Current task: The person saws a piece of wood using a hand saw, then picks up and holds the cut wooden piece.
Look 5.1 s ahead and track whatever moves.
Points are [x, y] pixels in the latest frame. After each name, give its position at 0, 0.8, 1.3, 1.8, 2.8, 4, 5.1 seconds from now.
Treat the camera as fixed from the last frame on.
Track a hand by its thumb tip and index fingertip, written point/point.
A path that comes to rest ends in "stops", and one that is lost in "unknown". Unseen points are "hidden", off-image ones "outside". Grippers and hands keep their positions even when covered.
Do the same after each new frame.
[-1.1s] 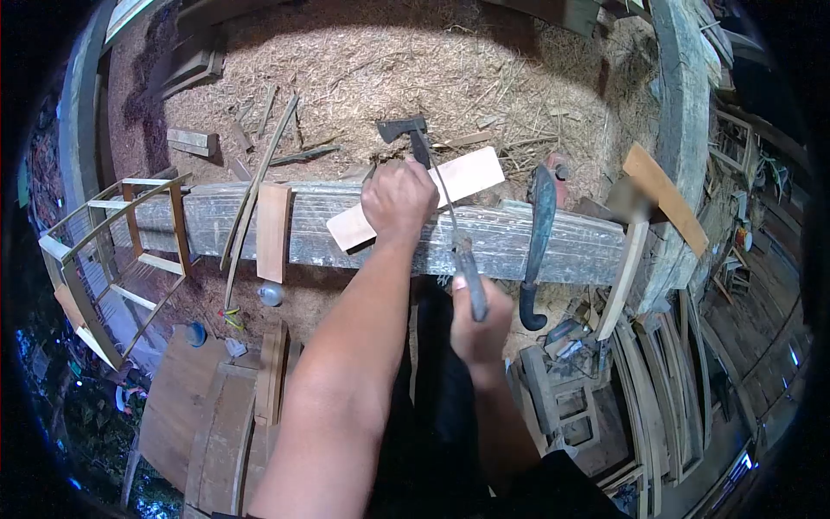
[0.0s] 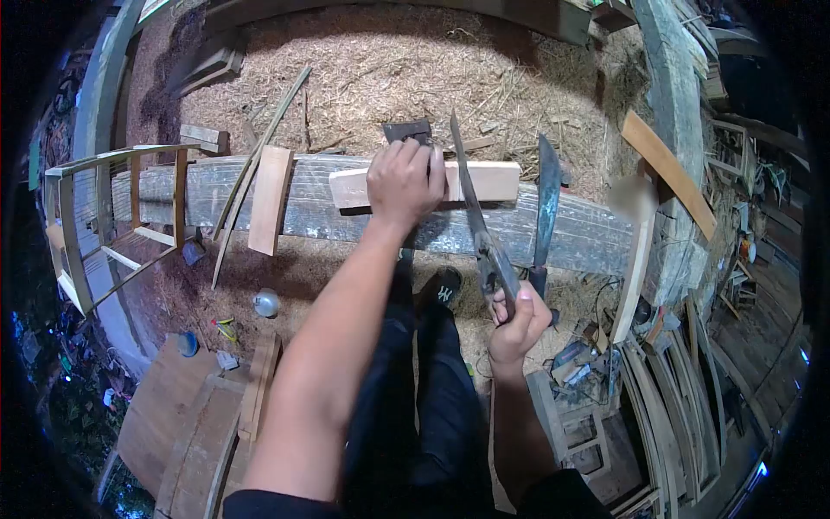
short pale wooden board with saw cut: [428, 183] outside hidden hidden hidden hidden hidden
left hand: [433, 148]/[422, 155] outside unknown

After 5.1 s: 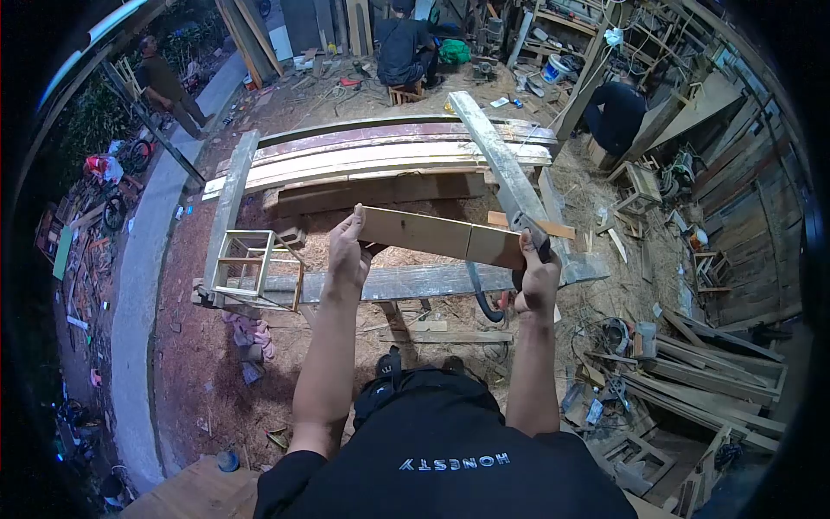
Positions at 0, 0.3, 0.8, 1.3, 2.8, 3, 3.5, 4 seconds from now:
hand saw: [529, 231] [518, 236] [535, 217] [489, 227] [507, 234] [506, 230] [503, 223] [519, 227]
short pale wooden board with saw cut: [441, 236] [440, 241] [435, 230] [427, 247] [436, 241] [437, 243] [436, 247] [420, 237]
left hand: [356, 205]/[376, 210] [354, 210]/[374, 214] [346, 211]/[357, 209] [327, 213]/[347, 198] [344, 217]/[365, 222] [349, 215]/[371, 220] [404, 266]/[387, 222] [392, 268]/[381, 227]
right hand: [524, 234]/[524, 228] [517, 241]/[514, 238] [517, 229]/[513, 220] [526, 224]/[502, 229] [520, 248]/[513, 245] [525, 246]/[518, 242] stops

